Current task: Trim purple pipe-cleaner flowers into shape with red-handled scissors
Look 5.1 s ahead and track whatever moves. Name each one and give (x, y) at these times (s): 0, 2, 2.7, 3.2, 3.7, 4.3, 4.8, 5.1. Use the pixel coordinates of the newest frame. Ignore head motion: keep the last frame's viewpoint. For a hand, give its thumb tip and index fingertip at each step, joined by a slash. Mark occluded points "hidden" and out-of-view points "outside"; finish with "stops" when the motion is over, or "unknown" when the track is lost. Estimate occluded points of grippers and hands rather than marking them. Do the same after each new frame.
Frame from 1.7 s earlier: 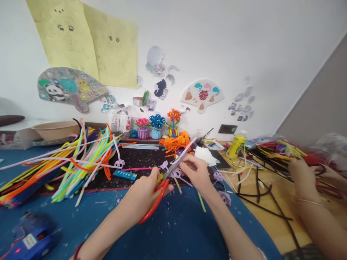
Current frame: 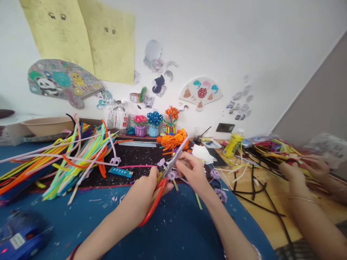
red-handled scissors: (161, 182) (157, 179) (156, 178) (156, 177) (158, 179) stops
purple pipe-cleaner flower: (176, 162) (170, 165) (164, 170) (171, 161) (170, 164) (172, 161) stops
right hand: (176, 162)/(176, 166) (168, 169)/(169, 173) (162, 180)/(166, 186) (171, 164)/(172, 167) (168, 168)/(168, 171) (172, 164)/(168, 165) (172, 164)/(170, 167) (172, 164)/(170, 167)

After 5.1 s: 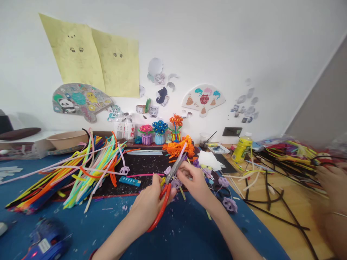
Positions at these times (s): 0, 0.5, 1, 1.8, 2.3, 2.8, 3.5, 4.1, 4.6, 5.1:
red-handled scissors: (166, 187) (167, 188) (166, 188) (165, 187) (166, 190) (168, 191) (170, 194) (170, 193) (169, 191) (169, 190)
purple pipe-cleaner flower: (178, 169) (178, 170) (179, 171) (179, 169) (180, 171) (180, 175) (180, 176) (179, 175) (181, 177) (180, 180)
left hand: (171, 190)/(162, 191) (174, 190)/(164, 192) (174, 190)/(163, 191) (172, 189)/(161, 190) (174, 192)/(162, 192) (175, 192)/(165, 194) (176, 193)/(166, 195) (177, 193)/(168, 197) (174, 191)/(165, 193) (174, 190)/(164, 191)
right hand: (178, 172)/(176, 175) (177, 172)/(176, 176) (177, 173)/(176, 176) (178, 172)/(177, 176) (184, 163)/(184, 167) (182, 165)/(182, 169) (182, 165)/(182, 170) (181, 166)/(182, 172) (182, 166)/(183, 172) (180, 169)/(181, 174)

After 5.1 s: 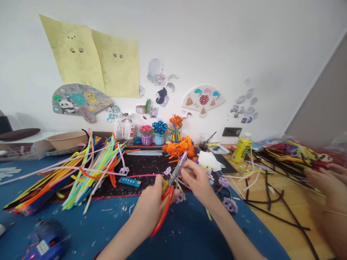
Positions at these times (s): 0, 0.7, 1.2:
red-handled scissors: (169, 191) (167, 190) (161, 185)

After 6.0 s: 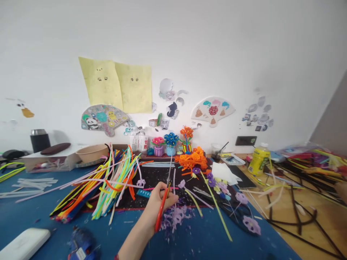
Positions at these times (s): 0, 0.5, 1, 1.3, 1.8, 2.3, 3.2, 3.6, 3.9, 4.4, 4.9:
red-handled scissors: (165, 195) (163, 192) (158, 188) (152, 189) (153, 187) (151, 186) (152, 185) (147, 184) (153, 189) (152, 190) (146, 188)
purple pipe-cleaner flower: (175, 199) (174, 199) (172, 197) (168, 192) (170, 188) (171, 188) (170, 188) (169, 194) (171, 203) (171, 192) (169, 188)
left hand: (180, 196)/(168, 193) (178, 193)/(168, 192) (171, 187)/(165, 188) (167, 183)/(159, 183) (167, 181)/(158, 182) (165, 182)/(157, 186) (164, 180)/(154, 181) (160, 177)/(155, 183) (166, 182)/(160, 191) (161, 178)/(165, 190) (161, 180)/(156, 188)

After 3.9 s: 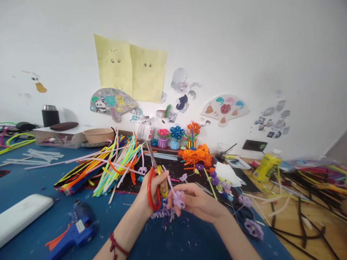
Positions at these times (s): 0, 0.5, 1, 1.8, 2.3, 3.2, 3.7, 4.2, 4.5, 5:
red-handled scissors: (155, 176) (155, 177) (149, 174) (151, 173) (155, 178) (149, 174) (169, 182) (172, 186) stops
purple pipe-cleaner flower: (173, 192) (173, 181) (172, 178) (174, 180) (175, 192) (177, 178) (197, 164) stops
left hand: (170, 171)/(163, 179) (165, 166)/(167, 179) (165, 168)/(158, 175) (167, 168)/(162, 174) (172, 174)/(166, 181) (161, 162)/(162, 178) (175, 180)/(165, 183) (176, 186)/(167, 186) (177, 188)/(166, 188) (177, 190)/(167, 188)
right hand: (180, 197)/(169, 199) (186, 180)/(177, 181) (182, 176)/(175, 181) (183, 178)/(175, 184) (181, 193)/(172, 198) (181, 181)/(174, 181) (192, 171)/(191, 158) (187, 174)/(187, 159) (188, 174)/(184, 161) (187, 175)/(184, 163)

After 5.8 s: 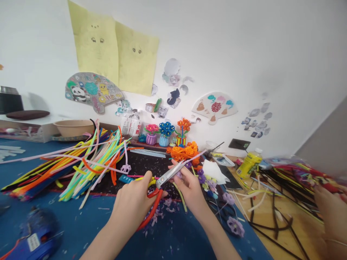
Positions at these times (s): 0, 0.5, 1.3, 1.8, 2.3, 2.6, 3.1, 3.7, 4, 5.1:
red-handled scissors: (156, 188) (156, 187) (157, 187) (157, 189) (156, 188) (157, 188) (157, 187) (156, 187) (157, 187) (159, 195)
purple pipe-cleaner flower: (183, 165) (180, 166) (179, 166) (179, 166) (177, 168) (177, 168) (176, 171) (175, 171) (175, 173) (177, 180)
left hand: (160, 191)/(149, 188) (159, 192)/(149, 189) (159, 191)/(149, 189) (160, 191)/(150, 189) (159, 190)/(149, 189) (160, 190)/(149, 191) (159, 189)/(149, 189) (159, 188)/(149, 189) (160, 190)/(149, 191) (163, 199)/(153, 198)
right hand: (174, 175)/(171, 161) (175, 174)/(174, 159) (174, 177)/(171, 161) (174, 177)/(174, 159) (172, 180)/(171, 161) (171, 181)/(170, 161) (169, 182)/(165, 164) (168, 182)/(167, 163) (177, 171)/(173, 167) (179, 174)/(179, 178)

